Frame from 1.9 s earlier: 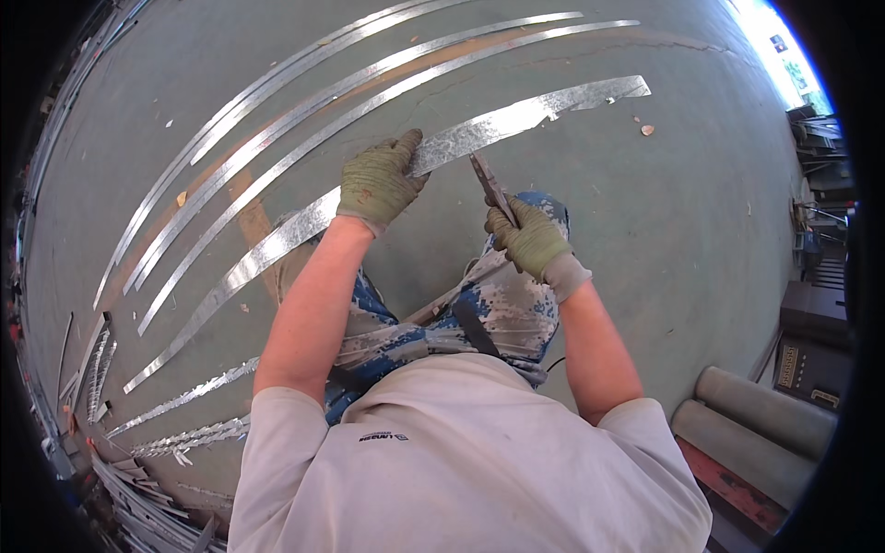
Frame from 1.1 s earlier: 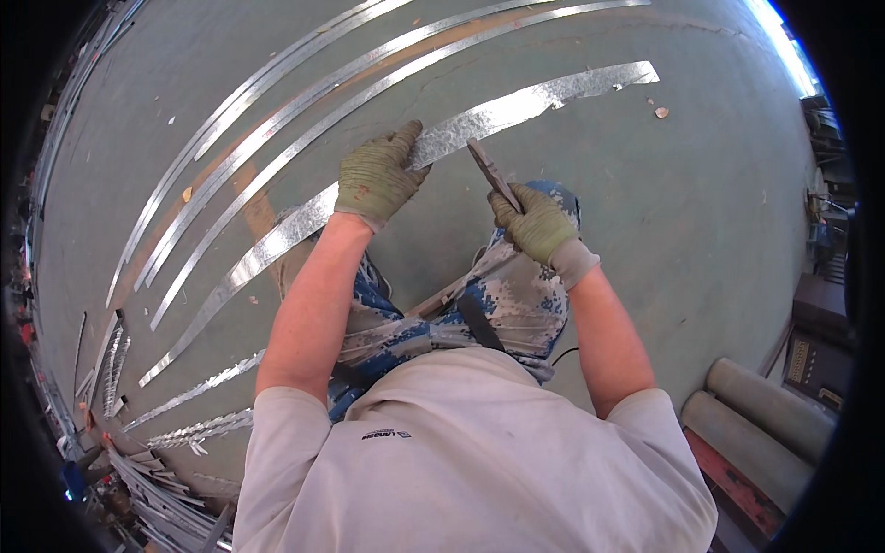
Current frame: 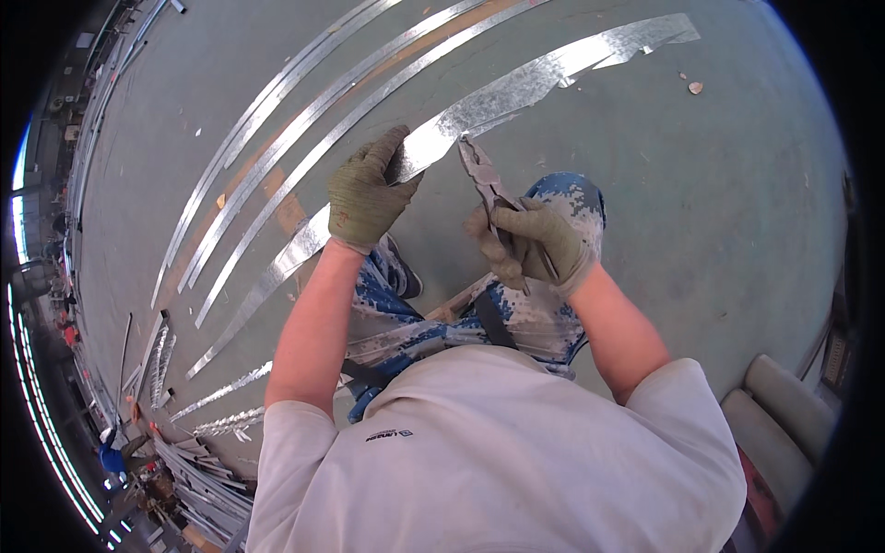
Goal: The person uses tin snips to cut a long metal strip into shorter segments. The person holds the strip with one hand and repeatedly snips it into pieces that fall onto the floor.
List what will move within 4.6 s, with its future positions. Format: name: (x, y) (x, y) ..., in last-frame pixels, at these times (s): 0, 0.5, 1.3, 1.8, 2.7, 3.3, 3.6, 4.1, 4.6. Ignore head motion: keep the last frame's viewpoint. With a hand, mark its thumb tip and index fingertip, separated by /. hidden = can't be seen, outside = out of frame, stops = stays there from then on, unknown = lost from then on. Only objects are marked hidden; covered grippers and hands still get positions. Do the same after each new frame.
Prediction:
wide galvanized metal strip with notched edge: (408, 156) (415, 154) (419, 155) (447, 151) (452, 164) (407, 170) (393, 155) (421, 148) (428, 153)
metal snips (pliers): (495, 200) (513, 194) (514, 194) (533, 182) (521, 191) (522, 173) (540, 140) (525, 200) (498, 193)
left hand: (418, 174)/(405, 130) (422, 168)/(408, 127) (425, 171)/(414, 131) (446, 170)/(437, 142) (450, 185)/(439, 158) (389, 210)/(373, 166) (395, 186)/(379, 146) (433, 165)/(417, 127) (433, 169)/(422, 134)
right hand: (503, 210)/(470, 226) (506, 204)/(493, 200) (497, 212)/(488, 203) (519, 203)/(522, 193) (521, 212)/(529, 202) (523, 199)/(534, 180) (538, 164)/(553, 137) (513, 211)/(512, 200) (489, 208)/(494, 194)

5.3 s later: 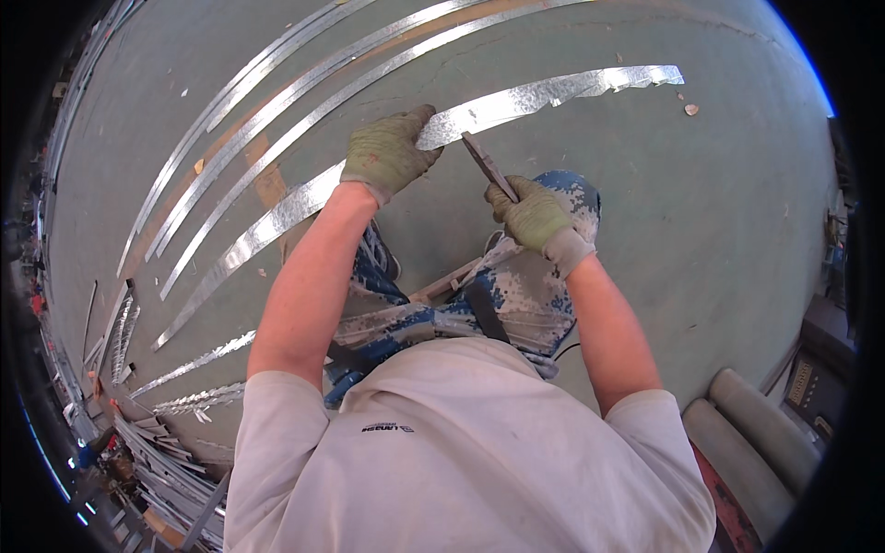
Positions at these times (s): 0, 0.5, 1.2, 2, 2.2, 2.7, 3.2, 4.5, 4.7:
wide galvanized metal strip with notched edge: (429, 134) (420, 142) (418, 136) (426, 134) (425, 134) (432, 135) (432, 135) (448, 149) (453, 152)
left hand: (435, 150)/(427, 112) (425, 156)/(422, 117) (424, 154)/(418, 116) (427, 150)/(422, 111) (428, 148)/(423, 111) (439, 149)/(432, 118) (439, 151)/(433, 117) (434, 162)/(435, 146) (432, 164)/(435, 150)
right hand: (487, 191)/(494, 198) (487, 198)/(477, 220) (478, 201)/(460, 210) (478, 193)/(476, 195) (481, 208)/(475, 188) (480, 211)/(474, 184) (478, 206)/(476, 181) (499, 199)/(505, 192) (498, 203)/(504, 196)

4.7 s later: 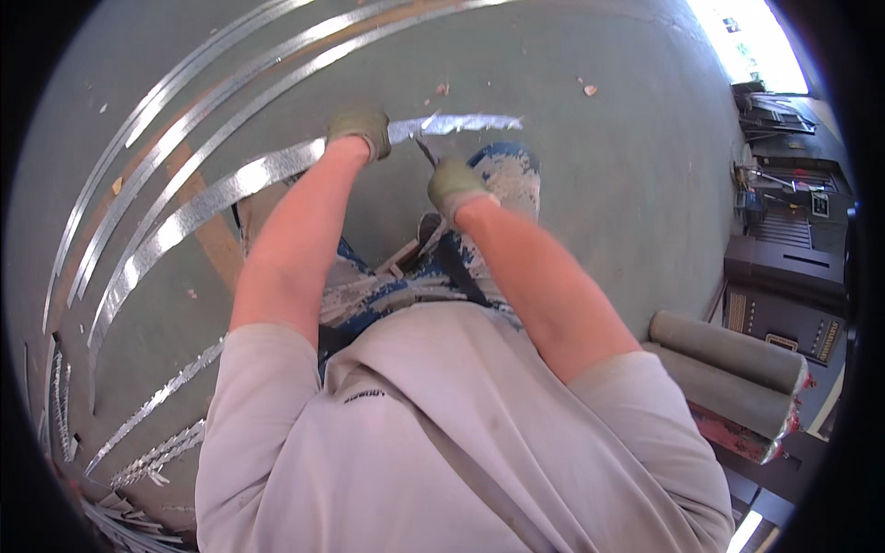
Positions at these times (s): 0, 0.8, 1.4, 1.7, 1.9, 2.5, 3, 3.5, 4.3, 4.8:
wide galvanized metal strip with notched edge: (391, 133) (338, 119) (359, 100) (364, 118) (363, 122) (357, 123) (356, 128) stops
metal snips (pliers): (434, 165) (451, 126) (486, 102) (486, 129) (482, 133) (421, 164) stops
left hand: (373, 145)/(372, 133) (339, 158)/(315, 103) (362, 120)/(348, 87) (369, 131)/(354, 112) (365, 137)/(352, 113) (360, 142)/(346, 113) stops
right hand: (437, 177)/(438, 172) (450, 151)/(460, 136) (483, 120)/(490, 110) (485, 143)/(490, 139) (482, 148)/(487, 145) (417, 175)/(412, 178) (412, 175)/(409, 171) (412, 173)/(409, 181) (411, 175)/(409, 174) (411, 172)/(413, 191)

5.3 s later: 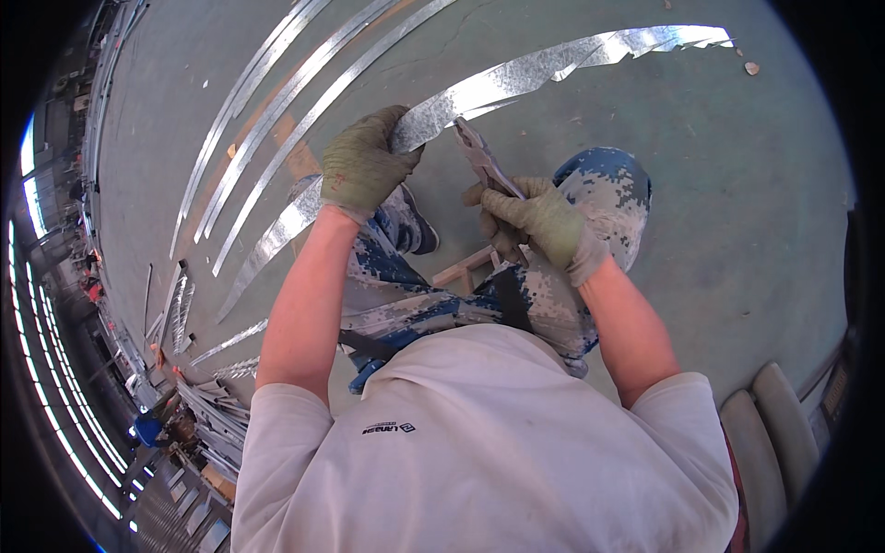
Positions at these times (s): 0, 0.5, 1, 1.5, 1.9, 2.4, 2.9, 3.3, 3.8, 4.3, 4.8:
wide galvanized metal strip with notched edge: (408, 133) (402, 129) (407, 123) (408, 121) (414, 120) (441, 112) (453, 124) (444, 124) (371, 134) (431, 112) (429, 129)
metal snips (pliers): (495, 178) (485, 180) (495, 178) (499, 169) (505, 174) (523, 153) (521, 159) (517, 154) (521, 124) (592, 119) (492, 193)
left hand: (421, 144)/(405, 111) (418, 142)/(399, 108) (421, 137)/(409, 112) (424, 134)/(407, 104) (426, 133)/(417, 106) (440, 133)/(429, 105) (445, 140)/(441, 121) (439, 152)/(429, 114) (368, 159)/(354, 137) (430, 133)/(419, 113) (426, 147)/(416, 128)
right hand: (484, 193)/(471, 203) (492, 184)/(455, 202) (484, 188)/(471, 185) (484, 179)/(475, 175) (491, 193)/(477, 184) (506, 174)/(516, 166) (522, 180)/(534, 162) (521, 183)/(534, 165) (525, 154)/(536, 135) (591, 143)/(597, 126) (483, 201)/(483, 200)

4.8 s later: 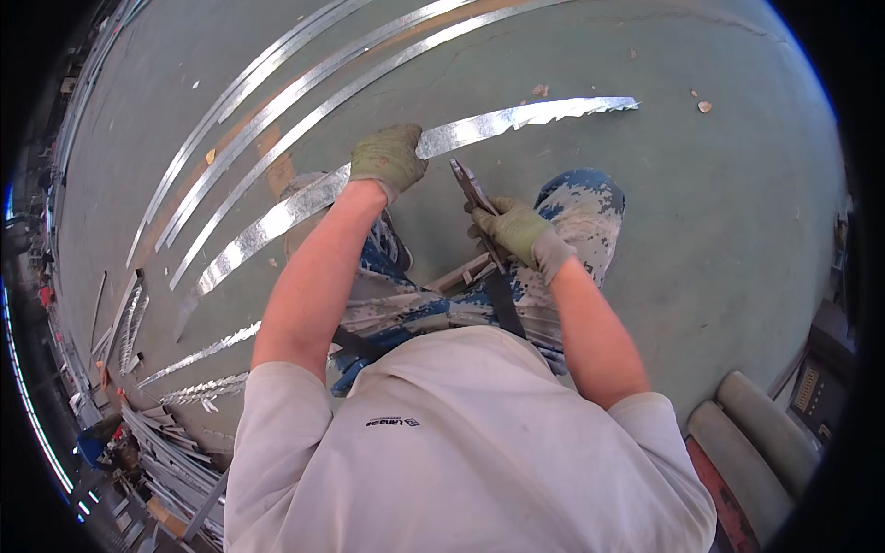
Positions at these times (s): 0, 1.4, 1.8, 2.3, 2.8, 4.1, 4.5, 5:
wide galvanized metal strip with notched edge: (425, 144) (414, 148) (413, 149) (408, 152) (409, 152) (416, 141) (422, 141) (431, 138)
metal snips (pliers): (478, 203) (465, 191) (465, 194) (468, 195) (467, 192) (468, 189) (471, 188) (480, 174)
right hand: (472, 209)/(469, 212) (458, 200)/(460, 213) (458, 202)/(461, 209) (458, 201)/(456, 219) (469, 190)/(449, 215) (453, 195)/(449, 205) (454, 202)/(456, 206) (482, 191)/(485, 189)

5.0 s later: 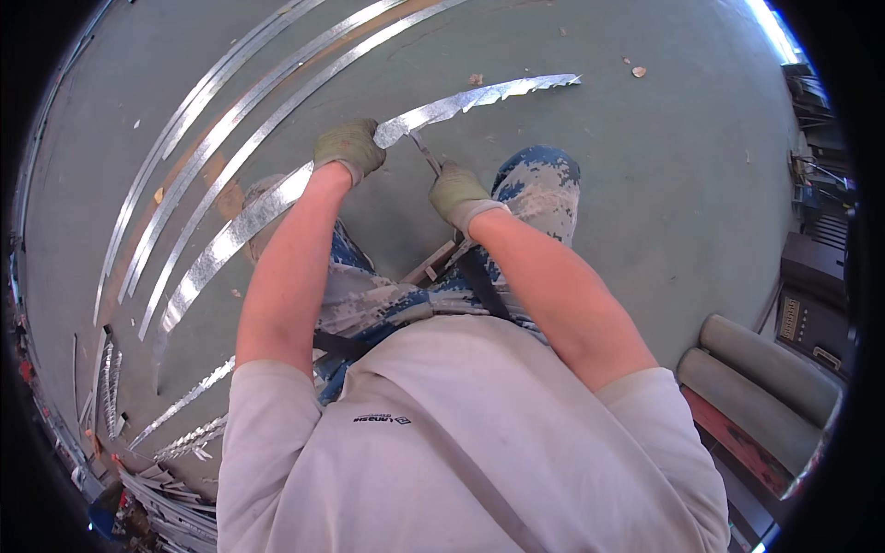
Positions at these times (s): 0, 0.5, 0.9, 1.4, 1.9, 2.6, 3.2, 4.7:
metal snips (pliers): (434, 165) (441, 160) (440, 162) (440, 162) (437, 164) (431, 182) (420, 184) (445, 172)
left hand: (377, 152)/(372, 135) (381, 148)/(377, 133) (377, 149)/(372, 134) (377, 151)/(372, 136) (372, 153)/(371, 140) (373, 153)/(365, 136) (376, 155)/(363, 139) (378, 150)/(362, 119)
right hand: (439, 181)/(441, 179) (446, 175)/(453, 170) (435, 172)/(447, 161) (437, 173)/(446, 166) (444, 180)/(445, 174) (421, 193)/(420, 196) (408, 192)/(401, 199) (436, 177)/(434, 188)

